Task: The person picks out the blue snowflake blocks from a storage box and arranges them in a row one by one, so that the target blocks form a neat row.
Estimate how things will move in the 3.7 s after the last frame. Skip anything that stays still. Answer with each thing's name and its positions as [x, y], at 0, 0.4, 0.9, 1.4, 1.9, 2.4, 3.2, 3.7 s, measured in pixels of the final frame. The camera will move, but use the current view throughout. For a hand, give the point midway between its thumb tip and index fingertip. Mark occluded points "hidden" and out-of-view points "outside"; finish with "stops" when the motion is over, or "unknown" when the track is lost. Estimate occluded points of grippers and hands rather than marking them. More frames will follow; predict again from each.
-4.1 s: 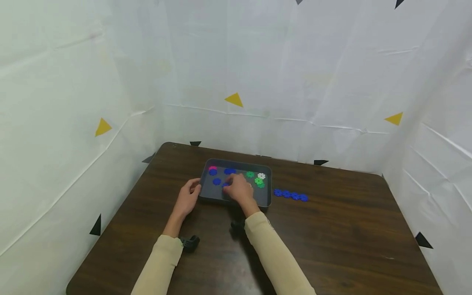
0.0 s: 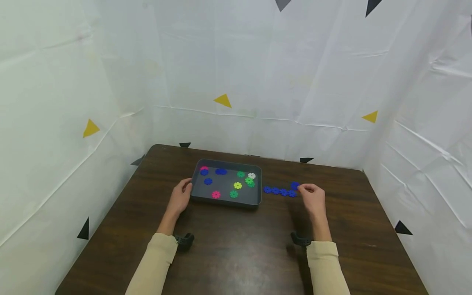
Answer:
blue snowflake block: [295, 186] [302, 189] [302, 194] [300, 194] [300, 195] [301, 195] hidden hidden
right hand: [298, 185] [304, 188] [304, 193] [303, 195] [302, 195] [304, 194] [298, 187] [275, 177]

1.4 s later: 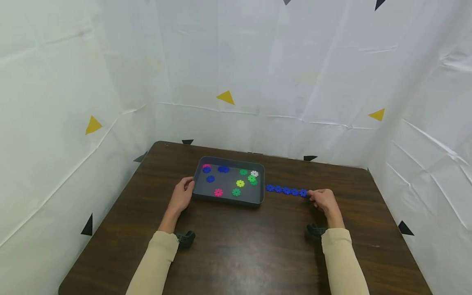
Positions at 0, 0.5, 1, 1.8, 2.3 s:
right hand: [306, 193] [305, 194] [307, 193] [301, 185] [278, 175]

